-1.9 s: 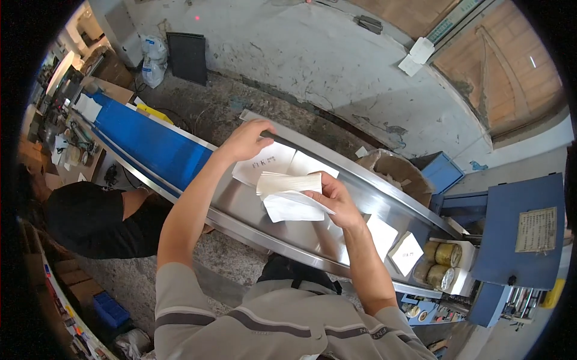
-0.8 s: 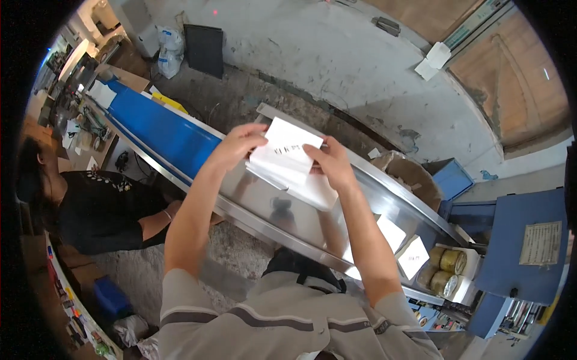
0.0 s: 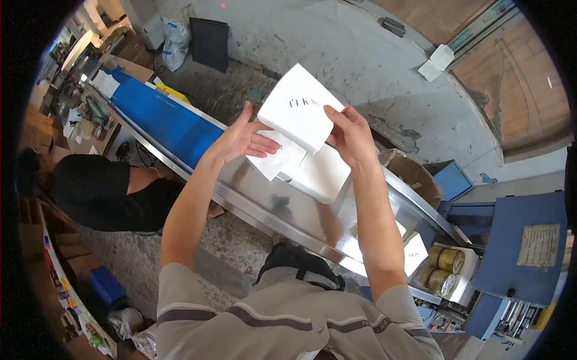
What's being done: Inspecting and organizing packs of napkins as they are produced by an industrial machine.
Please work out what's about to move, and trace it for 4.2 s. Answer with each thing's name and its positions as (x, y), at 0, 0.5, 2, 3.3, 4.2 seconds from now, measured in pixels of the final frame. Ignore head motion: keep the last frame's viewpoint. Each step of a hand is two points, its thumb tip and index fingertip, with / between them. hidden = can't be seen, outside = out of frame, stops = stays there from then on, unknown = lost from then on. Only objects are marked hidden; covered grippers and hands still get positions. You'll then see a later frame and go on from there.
stack of white napkins with printed characters: (301, 106) (275, 140) (272, 142) (277, 139) (279, 141)
left hand: (251, 102)/(277, 128) (264, 120)/(270, 120) (265, 136)/(262, 129) (267, 137)/(264, 128) (276, 131)/(274, 116)
right hand: (331, 107)/(329, 105) (296, 136)/(305, 130) (296, 143)/(305, 145) (316, 135)/(316, 133) (315, 128)/(311, 129)

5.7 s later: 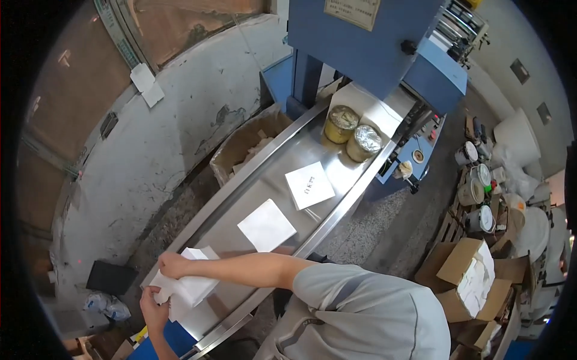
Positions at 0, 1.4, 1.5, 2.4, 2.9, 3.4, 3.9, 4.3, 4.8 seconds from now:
stack of white napkins with printed characters: (171, 290) (173, 300) (174, 299) (177, 291) (176, 295) (173, 302) stops
left hand: (170, 301)/(161, 295) (172, 294)/(173, 280) (172, 294)/(174, 279) (160, 291)/(171, 285) (158, 295)/(167, 283) (192, 314)/(166, 295) (186, 328)/(172, 311) (231, 304)/(224, 286) (261, 253)/(246, 240)
right hand: (167, 270)/(170, 272) (165, 278)/(169, 265) (168, 285)/(168, 265) (174, 286)/(175, 268) (166, 284)/(160, 262) (159, 292)/(153, 278) (279, 215)/(286, 206) (292, 186)/(298, 178) (280, 231)/(293, 225)

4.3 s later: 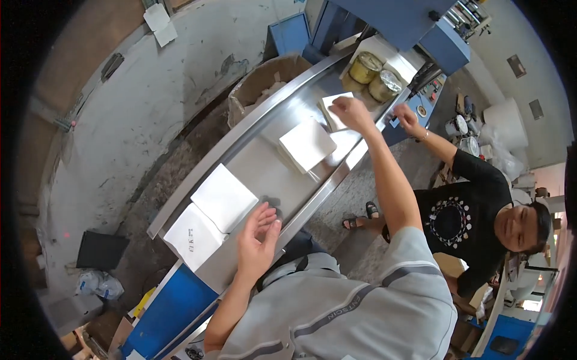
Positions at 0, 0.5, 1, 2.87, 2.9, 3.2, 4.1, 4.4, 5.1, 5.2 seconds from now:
stack of plain white napkins: (307, 144) (304, 147) (307, 145) (287, 187) (279, 185) (226, 184) (239, 180) (239, 184) (219, 203) (219, 203)
stack of plain white napkins: hidden hidden hidden (311, 144) (311, 144) (311, 144) (311, 144) (311, 144) (301, 150) (301, 149)
left hand: (280, 224)/(270, 205) (303, 171)/(280, 163) (308, 165)/(285, 157) (276, 201)/(276, 190) (268, 205)/(267, 193) (186, 248)/(182, 234) (195, 247)/(188, 237) (196, 250)/(189, 242) (312, 205)/(296, 179) (316, 206)/(301, 181)
right hand: (333, 109)/(336, 105) (322, 150)/(331, 147) (329, 162)/(321, 148) (299, 174)/(291, 169) (292, 173)/(285, 167) (238, 173)/(235, 169) (261, 156)/(261, 142) (259, 160)/(259, 146) (327, 161)/(321, 151) (328, 159)/(322, 153)

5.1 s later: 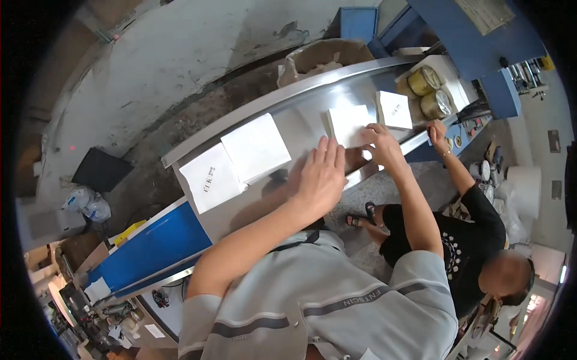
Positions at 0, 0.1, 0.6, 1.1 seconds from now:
stack of plain white napkins: (350, 126) (350, 125) (352, 124) (289, 145)
left hand: (348, 180)/(343, 149) (351, 182)/(346, 153) (320, 132)/(335, 149) (284, 157)/(284, 146)
right hand: (370, 146)/(367, 134) (371, 144)/(367, 136) (377, 132)/(372, 126) (305, 139)/(310, 119)

